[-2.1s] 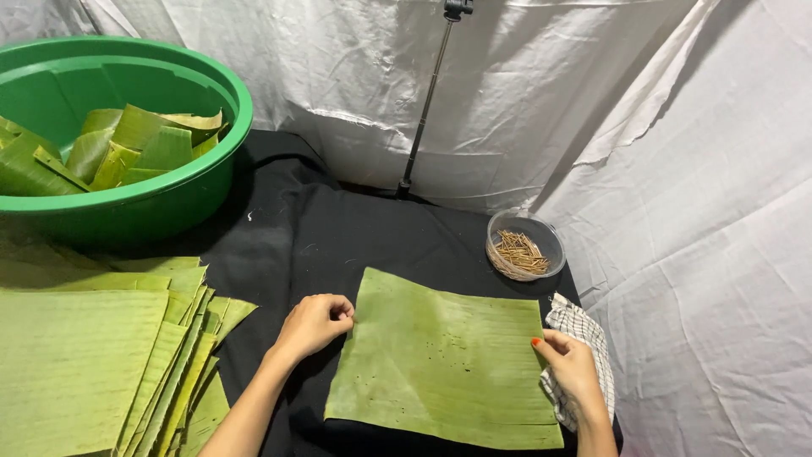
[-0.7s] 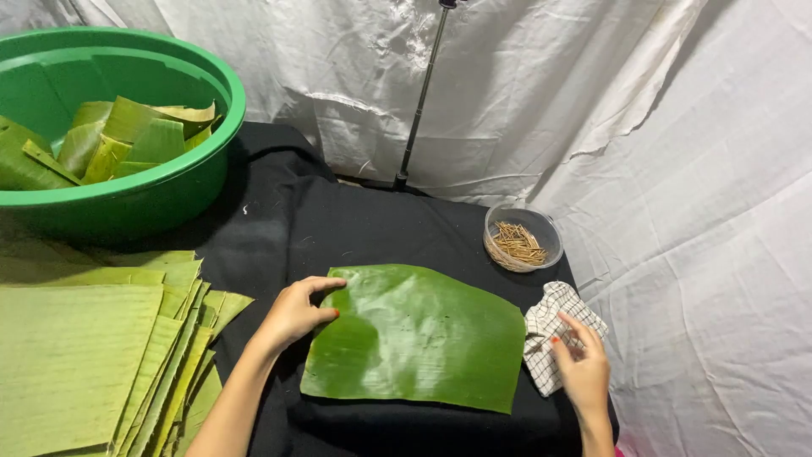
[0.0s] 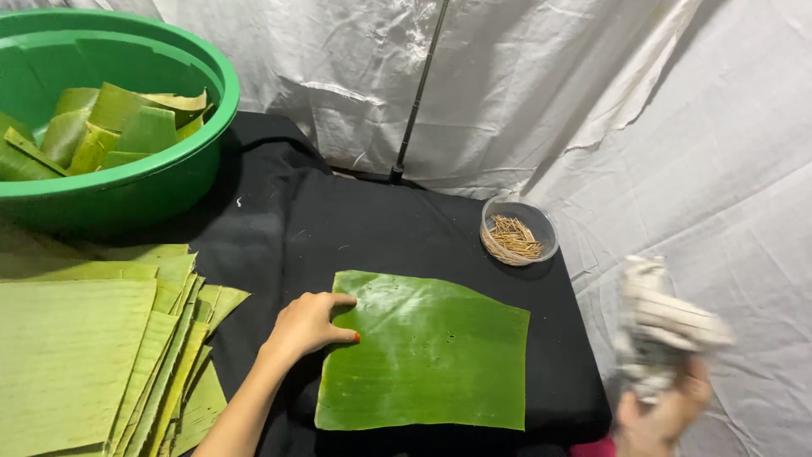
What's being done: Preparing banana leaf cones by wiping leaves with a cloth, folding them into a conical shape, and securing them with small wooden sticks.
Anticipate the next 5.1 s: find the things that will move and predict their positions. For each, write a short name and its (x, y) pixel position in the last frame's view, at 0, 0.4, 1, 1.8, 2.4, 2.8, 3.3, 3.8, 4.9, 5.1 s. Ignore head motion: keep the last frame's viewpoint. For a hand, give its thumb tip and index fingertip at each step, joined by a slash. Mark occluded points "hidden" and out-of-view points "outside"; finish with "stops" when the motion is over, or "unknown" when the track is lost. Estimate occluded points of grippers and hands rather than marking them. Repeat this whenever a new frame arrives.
green banana leaf sheet: (425, 352) (406, 343) (399, 358) (391, 360) (444, 362) (426, 358) (428, 359) (420, 358) (417, 347) (411, 347)
white checkered cloth: (662, 330) (444, 350) (454, 336) (442, 338) (383, 339) (529, 350) (596, 369) stops
left hand: (350, 342)/(348, 304) (349, 364)/(354, 287) (337, 384)/(347, 287) (336, 385)/(345, 287) (336, 385)/(347, 290) (340, 385)/(351, 289) (340, 320)/(333, 271) (341, 313)/(339, 292) (356, 298)/(366, 292) (353, 295)/(363, 290)
right hand: (667, 352)/(672, 331) (414, 362)/(444, 311) (439, 338)/(447, 304) (428, 337)/(440, 304) (361, 347)/(373, 305) (532, 352)/(532, 323) (536, 358)/(539, 343) (498, 356)/(531, 335) (516, 341)/(527, 326) (515, 338)/(514, 328)

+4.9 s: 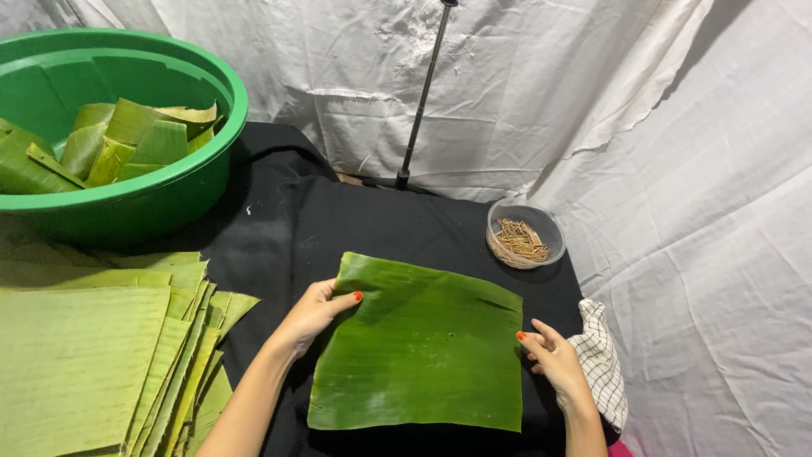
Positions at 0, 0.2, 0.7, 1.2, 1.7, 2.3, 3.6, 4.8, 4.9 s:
green banana leaf sheet: (421, 347) (416, 347) (465, 299) (434, 339) (452, 327) (421, 330) (437, 328) (437, 309) (437, 312)
left hand: (358, 299)/(369, 293) (355, 296)/(366, 290) (341, 301)/(357, 284) (339, 375)/(356, 370) (378, 308)/(392, 278) (390, 315)/(397, 311) (383, 309)/(383, 321) (399, 307)/(399, 317) (402, 306)/(391, 330)
right hand: (523, 340)/(536, 325) (522, 337)/(522, 327) (596, 324)/(590, 306) (543, 354)/(534, 336) (528, 343)/(526, 323) (444, 394)/(436, 370) (461, 373)/(481, 354) (452, 359)/(472, 354) (448, 361)/(465, 354)

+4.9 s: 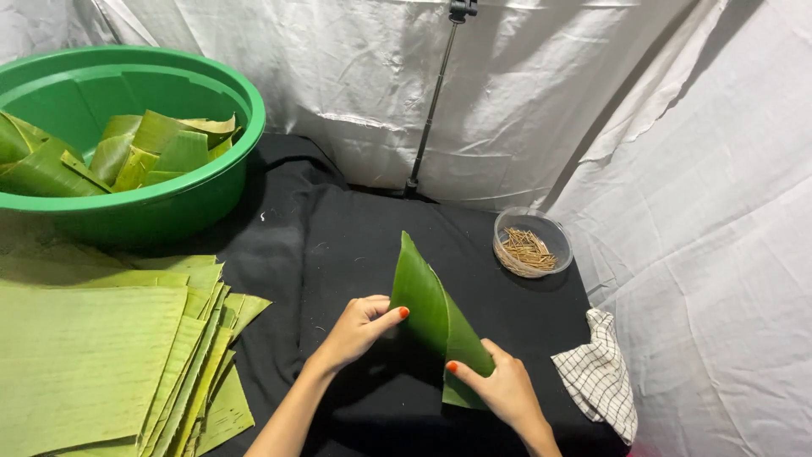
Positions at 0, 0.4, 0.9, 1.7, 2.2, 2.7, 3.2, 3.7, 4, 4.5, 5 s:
green banana leaf sheet: (438, 317) (429, 322) (428, 318) (414, 330) (417, 343) (456, 318) (489, 277) (480, 272) (481, 274) (483, 273) (458, 280)
small wooden stick: hidden hidden hidden hidden hidden hidden hidden hidden hidden (536, 246) (498, 300)
left hand: (404, 311)/(393, 335) (412, 314)/(413, 329) (419, 328)/(420, 336) (423, 353)/(420, 337) (415, 364)/(414, 340) (455, 340)/(446, 319) (485, 287)/(481, 269) (478, 285)/(472, 270) (478, 288)/(474, 272) (480, 288)/(478, 277) (455, 298)/(457, 282)
right hand: (449, 367)/(465, 360) (424, 367)/(457, 355) (421, 364)/(463, 339) (427, 379)/(447, 327) (446, 392)/(452, 342) (511, 369)/(501, 335) (554, 269)/(544, 263) (533, 245)/(534, 246) (538, 246)/(533, 248) (541, 252)/(537, 245) (510, 304)/(525, 300)

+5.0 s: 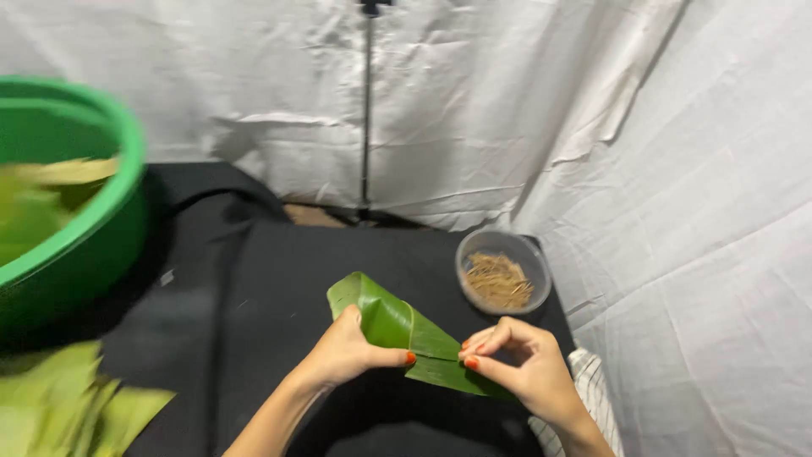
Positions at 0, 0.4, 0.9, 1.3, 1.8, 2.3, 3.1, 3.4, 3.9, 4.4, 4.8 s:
green banana leaf sheet: (409, 334) (328, 413) (321, 422) (323, 414) (315, 411) (322, 412) (329, 408) (330, 406) (333, 404) (353, 404) (359, 391)
small wooden stick: (457, 359) (357, 439) (349, 448) (358, 441) (354, 439) (358, 438) (369, 423) (369, 425) (368, 427) (371, 416) (377, 402)
left hand: (405, 359)/(408, 335) (326, 448)/(337, 402) (333, 450)/(327, 432) (335, 441)/(337, 419) (336, 439)/(335, 427) (335, 440)/(339, 423) (334, 435)/(341, 415) (335, 435)/(342, 416) (340, 433)/(348, 416) (335, 429)/(339, 412) (330, 417)/(335, 404)
right hand: (471, 364)/(488, 360) (367, 447)/(371, 444) outside (365, 456)/(368, 453) (358, 456)/outside (366, 446)/(366, 441) (375, 427)/(372, 423) (374, 427)/(373, 427) (373, 432)/(371, 429) (412, 444)/(409, 401) (443, 405)/(442, 379)

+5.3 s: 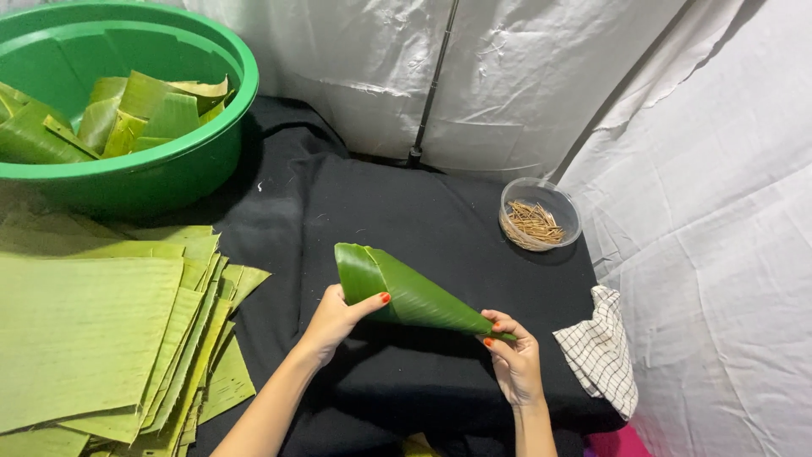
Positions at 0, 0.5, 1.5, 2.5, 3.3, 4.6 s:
green banana leaf sheet: (412, 294) (413, 290) (435, 297) (425, 311) (423, 304) (420, 298)
left hand: (383, 300)/(384, 296) (381, 301)/(380, 289) (378, 301)/(383, 288) (386, 319)/(390, 309) (378, 322)/(392, 310) (379, 318)/(388, 305)
right hand: (488, 342)/(494, 331) (495, 334)/(498, 315) (501, 329)/(511, 313) (504, 336)/(508, 319) (490, 336)/(494, 314) (497, 327)/(505, 299)

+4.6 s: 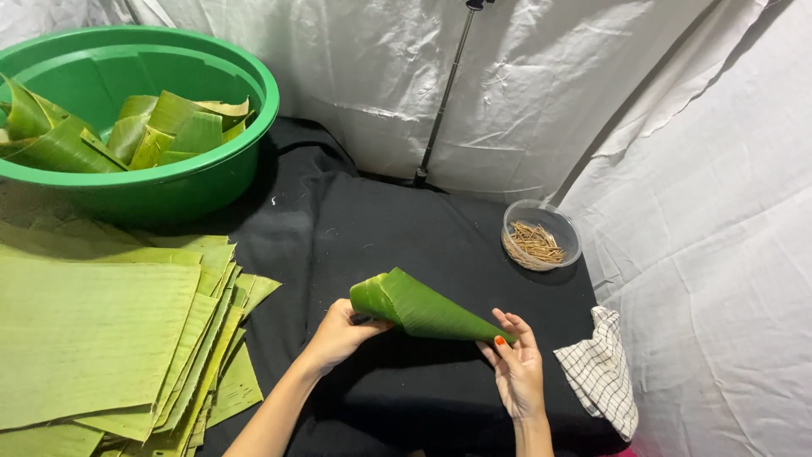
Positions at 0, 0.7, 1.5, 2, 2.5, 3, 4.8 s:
left hand: (385, 327)/(394, 315) (383, 311)/(389, 306) (369, 294)/(377, 274) (373, 316)/(375, 279) (371, 309)/(355, 259) (367, 314)/(389, 287) unknown
right hand: (499, 340)/(507, 314) (507, 344)/(511, 321) (498, 349)/(495, 337) (504, 350)/(494, 346) (487, 353)/(491, 330) (479, 354)/(474, 327) unknown

